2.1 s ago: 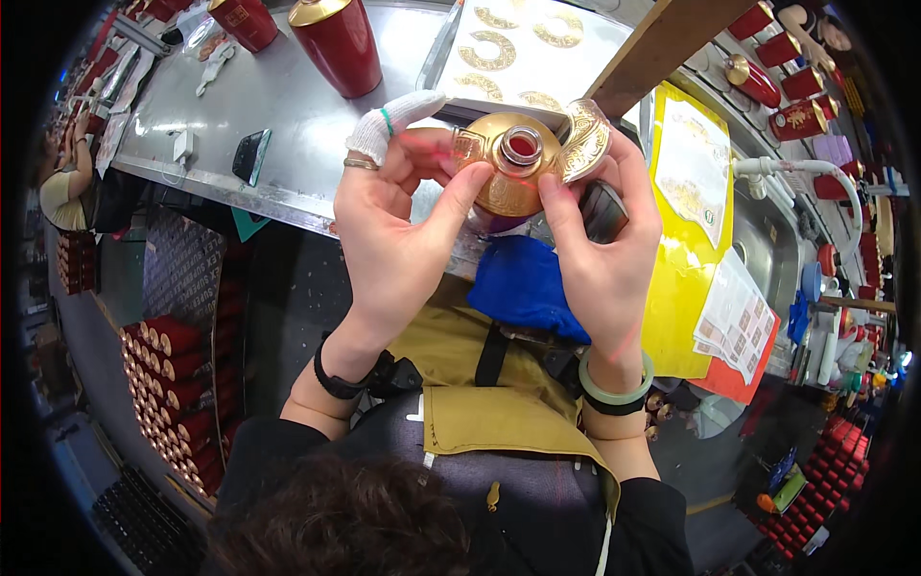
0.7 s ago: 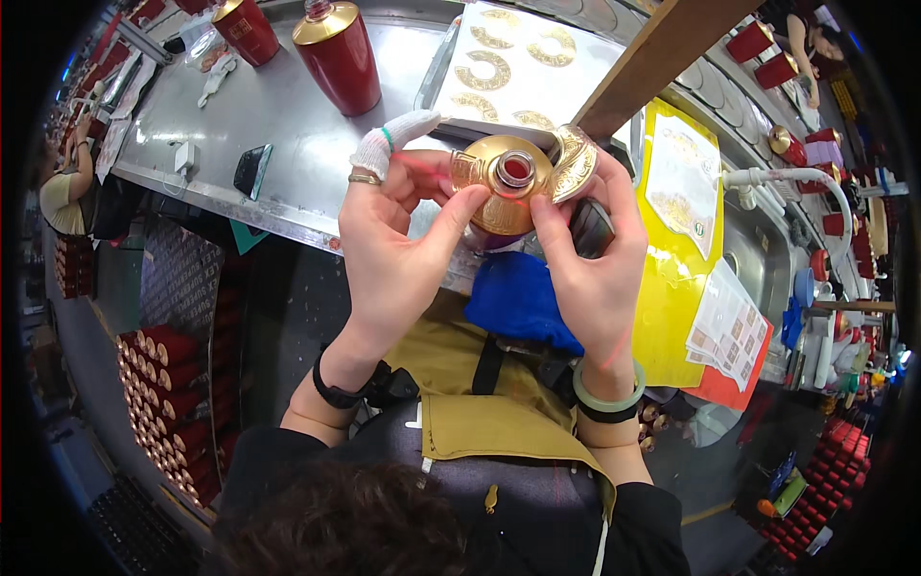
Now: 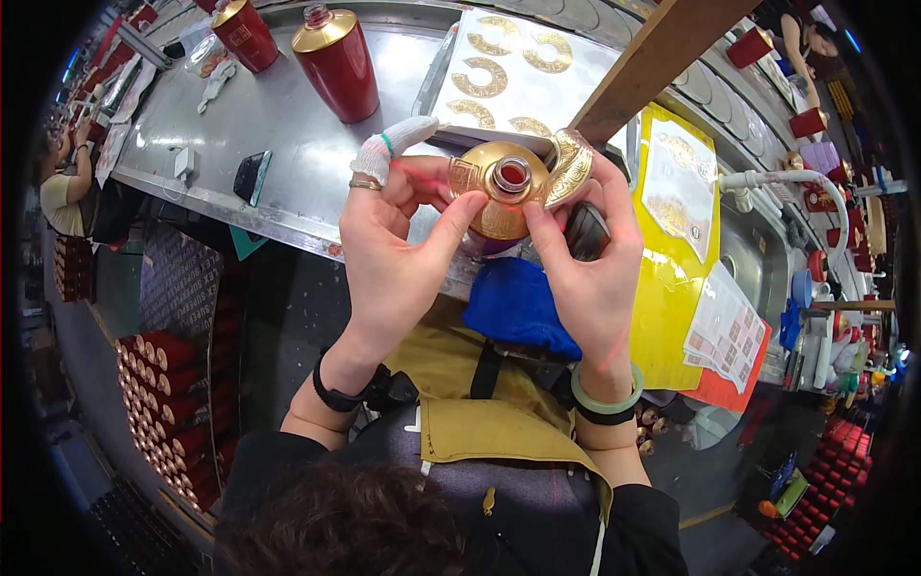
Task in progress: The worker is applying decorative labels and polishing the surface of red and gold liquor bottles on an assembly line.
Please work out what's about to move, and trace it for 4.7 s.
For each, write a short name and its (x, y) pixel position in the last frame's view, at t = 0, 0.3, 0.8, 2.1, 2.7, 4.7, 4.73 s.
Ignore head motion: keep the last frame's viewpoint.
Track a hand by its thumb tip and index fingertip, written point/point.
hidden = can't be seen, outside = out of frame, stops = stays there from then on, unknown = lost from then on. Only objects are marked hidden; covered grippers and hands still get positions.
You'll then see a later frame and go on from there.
curved gold decal: (563, 174) (557, 174) (556, 171) (569, 185) (557, 178) (532, 195) (529, 196)
small dark scraper: (584, 232) (581, 228) (575, 222) (593, 235) (598, 226) (560, 225) (555, 226)
left hand: (479, 199)/(437, 145) (480, 202)/(441, 147) (481, 178)/(453, 134) (551, 234)/(492, 160) (538, 240)/(507, 167) (530, 241)/(472, 163) (530, 242)/(469, 164)
right hand: (530, 210)/(564, 153) (521, 211)/(560, 153) (504, 216)/(541, 143) (542, 208)/(577, 161) (550, 209)/(567, 156) (481, 227)/(553, 148) (479, 226)/(548, 148)

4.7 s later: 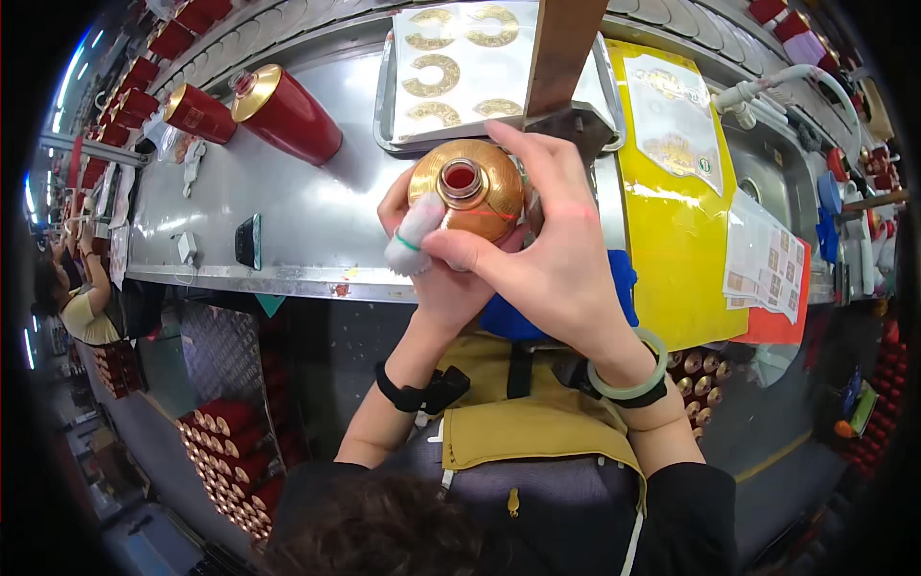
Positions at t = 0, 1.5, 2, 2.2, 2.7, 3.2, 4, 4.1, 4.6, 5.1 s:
red bottle with gold shoulder: (466, 199) (479, 201) (476, 199) (473, 200) (472, 196) (474, 195) (490, 204) (491, 204) (484, 188) (484, 195)
curved gold decal: (501, 186) (514, 182) (513, 177) (511, 180) (511, 174) (512, 174) (523, 200) (523, 199) (520, 171) (521, 166)
small dark scraper: (532, 212) (567, 208) (566, 202) (563, 205) (565, 201) (569, 206) (560, 208) (560, 209) (540, 201) (518, 193)
left hand: (523, 230)/(430, 172) (467, 212)/(446, 149) (463, 206)/(449, 141) (472, 213)/(447, 142) (472, 211)/(448, 140) (488, 219)/(449, 146) (441, 192)/(462, 152) (449, 198)/(461, 151) (536, 214)/(520, 190) (542, 212)/(439, 162)
right hand: (453, 236)/(499, 131) (490, 210)/(498, 149) (494, 206)/(496, 146) (489, 209)/(491, 148) (496, 196)/(495, 147) (498, 207)/(500, 144) (492, 221)/(494, 147) (492, 220)/(495, 146) (520, 180)/(499, 140) (543, 265)/(510, 237)

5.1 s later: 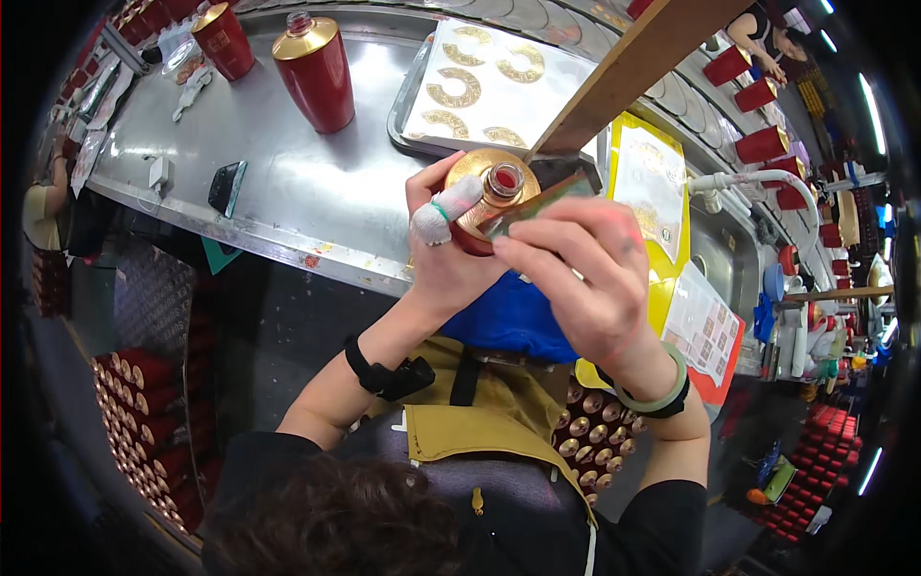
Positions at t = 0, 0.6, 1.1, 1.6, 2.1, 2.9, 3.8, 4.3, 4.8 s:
red bottle with gold shoulder: (488, 206) (492, 211) (493, 206) (497, 207) (495, 210) (494, 211) (490, 216) (416, 189) hidden
curved gold decal: (528, 190) (533, 202) (534, 195) (538, 195) (531, 209) (531, 208) (529, 204) hidden hidden
small dark scraper: (535, 209) (507, 224) (524, 211) (532, 211) hidden hidden (518, 227) hidden hidden
left hand: (530, 235)/(462, 165) (525, 248)/(473, 175) (517, 256)/(479, 164) (515, 239)/(479, 168) (527, 246)/(479, 168) (523, 240)/(472, 172) (525, 252)/(480, 170) (473, 205)/(468, 185) (463, 211)/(462, 194)
right hand: (537, 274)/(522, 243) (531, 271)/(511, 239) (542, 272)/(522, 248) (546, 267)/(522, 250) (534, 294)/(513, 272) (529, 304)/(502, 298) (530, 281)/(506, 274) (487, 286)/(495, 270) (391, 220)/(405, 221)

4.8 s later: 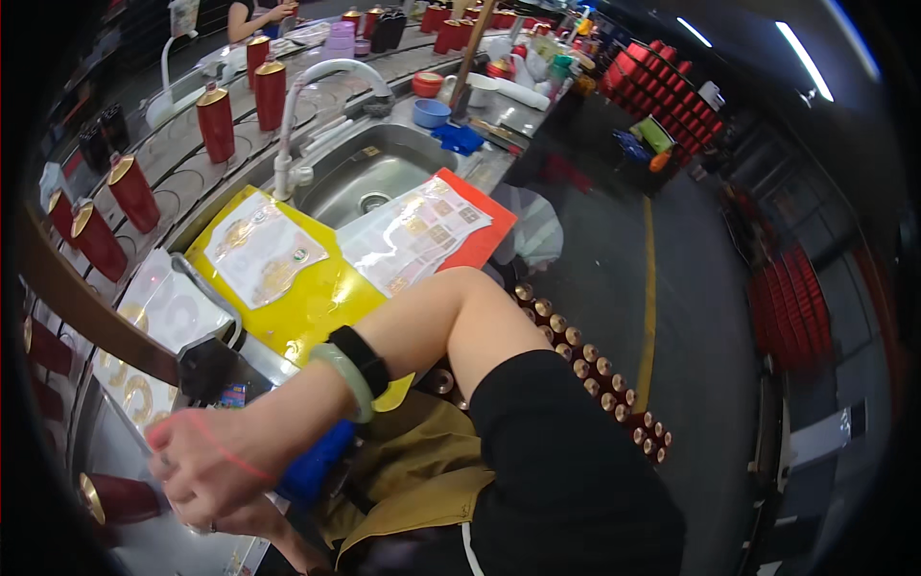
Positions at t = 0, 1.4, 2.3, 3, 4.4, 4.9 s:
small dark scraper: hidden hidden hidden (240, 477) (139, 418) (121, 421)
left hand: (223, 447)/(207, 445) (249, 450)/(186, 471) (245, 451)/(171, 466) (240, 447)/(173, 467) (242, 450)/(198, 459) (242, 454)/(174, 461)
right hand: (206, 519)/(207, 512) (254, 490)/(233, 505) (242, 475)/(233, 497) (244, 458)/(232, 473) (137, 427)/(130, 424) (128, 431)/(113, 434)

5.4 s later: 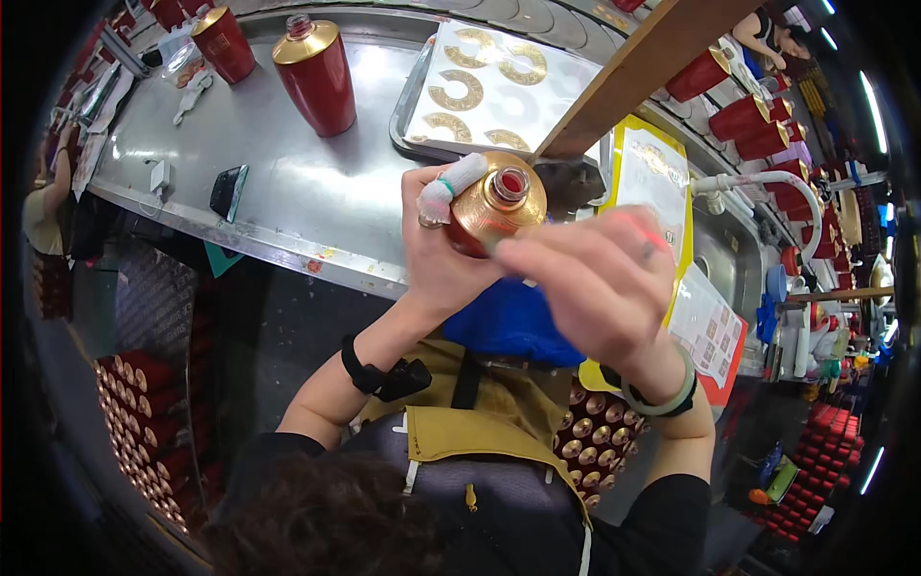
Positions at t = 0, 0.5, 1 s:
red bottle with gold shoulder: (492, 206) (493, 194) (565, 297)
curved gold decal: (534, 199) (520, 157) hidden
small dark scraper: (501, 239) (634, 284) hidden
left hand: (526, 241)/(476, 166) (526, 218)/(476, 127) (567, 230)/(557, 210)
right hand: (541, 273)/(519, 244) (600, 291)/(612, 252) (587, 302)/(601, 269)

